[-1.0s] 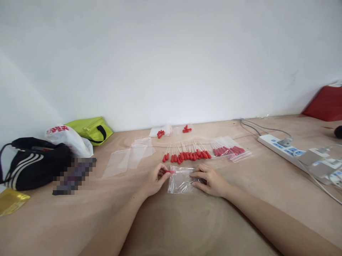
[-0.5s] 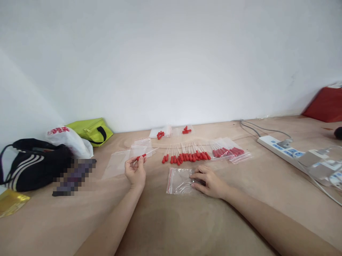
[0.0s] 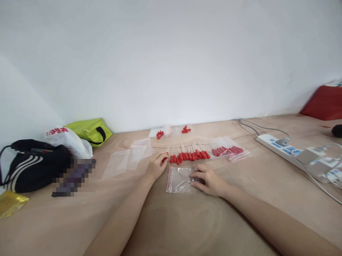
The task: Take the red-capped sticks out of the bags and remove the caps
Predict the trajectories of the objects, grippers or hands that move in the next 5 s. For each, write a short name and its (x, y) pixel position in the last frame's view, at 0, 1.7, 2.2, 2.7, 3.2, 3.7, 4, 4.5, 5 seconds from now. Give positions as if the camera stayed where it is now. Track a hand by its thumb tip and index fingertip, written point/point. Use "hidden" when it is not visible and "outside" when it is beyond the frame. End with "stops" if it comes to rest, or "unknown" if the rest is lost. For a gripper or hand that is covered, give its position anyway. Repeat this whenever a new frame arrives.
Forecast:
clear zip bag: (181, 180) (135, 157) (136, 161) (136, 161) (136, 161) hidden hidden hidden hidden
clear zip bag: (116, 164) (116, 164) (117, 162) (109, 160) (123, 159) (136, 159) stops
clear zip bag: (221, 146) (221, 146) (221, 146) (221, 146) (221, 146) (221, 147) (221, 147) (225, 141) (186, 194)
left hand: (167, 159)/(169, 159) (136, 164)/(126, 158) (120, 162)/(108, 165) (113, 159)/(107, 159) unknown
right hand: (193, 185)/(189, 178) (192, 192)/(186, 180) (192, 192)/(187, 180) (192, 191)/(187, 180) (198, 172)/(194, 170) (223, 145)/(233, 143) (223, 148)/(228, 149) (229, 135)/(230, 137) (181, 177)/(185, 177)

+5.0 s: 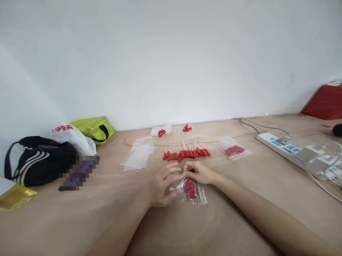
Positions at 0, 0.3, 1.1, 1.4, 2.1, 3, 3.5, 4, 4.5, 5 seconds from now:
clear zip bag: (187, 189) (183, 187) (176, 185) (176, 184) (175, 185) (174, 184) stops
bunch of red-capped sticks: hidden hidden hidden hidden hidden (180, 187) (180, 186) (180, 185) (181, 184) (189, 178)
left hand: (177, 190)/(183, 178) (181, 200)/(187, 178) (184, 174)/(191, 174) (187, 175)/(190, 178) (185, 175)/(189, 178) (173, 191)/(177, 175) stops
right hand: (182, 174)/(186, 174) (196, 166)/(200, 171) (188, 181)/(193, 185) (188, 179)/(193, 185) (192, 177)/(188, 180) (194, 182)/(187, 181) (189, 185)/(180, 172) (187, 190)/(185, 181) (187, 191)/(184, 180) (192, 183)/(193, 174)

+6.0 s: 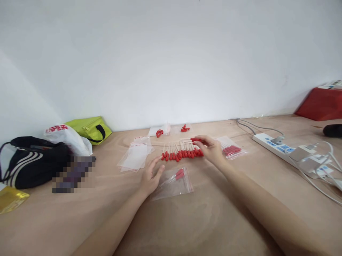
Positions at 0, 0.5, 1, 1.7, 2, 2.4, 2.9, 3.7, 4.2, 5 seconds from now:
bunch of red-capped sticks: (193, 142) (171, 152) (168, 154) (168, 154) (168, 154) (168, 154) (168, 154) hidden hidden hidden
bunch of red-capped sticks: (177, 176) (177, 176) (177, 176) (177, 176) (180, 180) (187, 176) (194, 166) (165, 155) stops
left hand: (164, 166)/(164, 157) (169, 156)/(170, 151) (169, 160)/(168, 151) (175, 188)/(178, 172) (174, 189)/(177, 173) (174, 189)/(177, 174) (174, 189)/(177, 174) (154, 148)/(160, 147) (158, 150)/(162, 149) (171, 176)/(169, 169)
right hand: (197, 142)/(195, 139) (171, 159)/(167, 155) (195, 168)/(194, 169) (186, 181)/(182, 172) (184, 187)/(186, 177) (190, 181)/(191, 176) (197, 167)/(197, 164) (164, 152)/(160, 152) (188, 160)/(187, 160) (186, 187)/(181, 176)

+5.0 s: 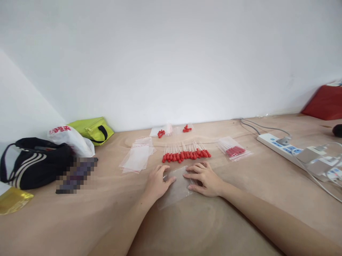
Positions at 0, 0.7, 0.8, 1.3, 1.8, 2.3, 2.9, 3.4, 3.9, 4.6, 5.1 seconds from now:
clear zip bag: (176, 186) (135, 160) (135, 160) (134, 161) (133, 164) stops
clear zip bag: (232, 148) (230, 148) (230, 148) (237, 140) (186, 190) (175, 182) stops
left hand: (173, 177)/(170, 171) (128, 161)/(123, 161) (130, 161)/(123, 159) (143, 159)/(138, 154) (172, 181)/(175, 174) (180, 191)/(184, 177) (182, 177)/(191, 173) (185, 175)/(186, 179) (183, 174)/(186, 177) (183, 176)/(183, 180) (174, 193)/(178, 176)
right hand: (189, 189)/(183, 178) (234, 146)/(244, 149) (234, 147)/(241, 151) (249, 137)/(247, 140) (183, 176)/(186, 177) (189, 181)/(187, 169) (191, 179)/(191, 167) (193, 180)/(191, 173) (191, 181)/(187, 184) (192, 181)/(194, 185) (188, 183)/(184, 181)

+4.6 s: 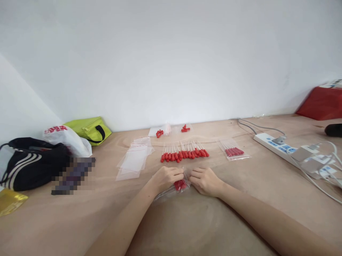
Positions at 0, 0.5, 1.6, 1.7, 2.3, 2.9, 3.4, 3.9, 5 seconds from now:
bunch of red-capped sticks: hidden (179, 185) (182, 185) (186, 183) (198, 174) (214, 148) (211, 151) stops
bunch of red-capped sticks: hidden hidden hidden hidden (180, 180) (180, 180) (180, 180) (180, 180) (190, 182)
left hand: (181, 176)/(182, 180) (173, 193)/(177, 175) (174, 193)/(178, 177) stops
right hand: (191, 181)/(192, 184) (186, 182)/(182, 180) (190, 191)/(188, 185) (192, 188)/(190, 183) (201, 180)/(199, 174) (209, 148)/(212, 149) (212, 148)/(212, 150) (187, 182)/(187, 181) (195, 188)/(194, 184)

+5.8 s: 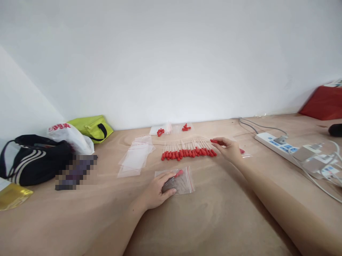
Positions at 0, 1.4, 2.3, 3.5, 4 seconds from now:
clear zip bag: (175, 181) (175, 182) (173, 177) (134, 160) (132, 163)
bunch of red-capped sticks: (213, 142) (213, 151) hidden hidden hidden
red-capped stick: (177, 175) (178, 177) (210, 145) hidden hidden
clear zip bag: (234, 149) (234, 149) (234, 149) (232, 149) (192, 177)
left hand: (175, 190)/(177, 175) (175, 192)/(179, 175) (176, 192)/(180, 180) (128, 163)/(124, 160) (157, 167)/(154, 156)
right hand: (213, 144)/(213, 141) (186, 182)/(183, 175) (210, 147)/(211, 145) (230, 147)/(237, 153) (195, 172)/(196, 167)

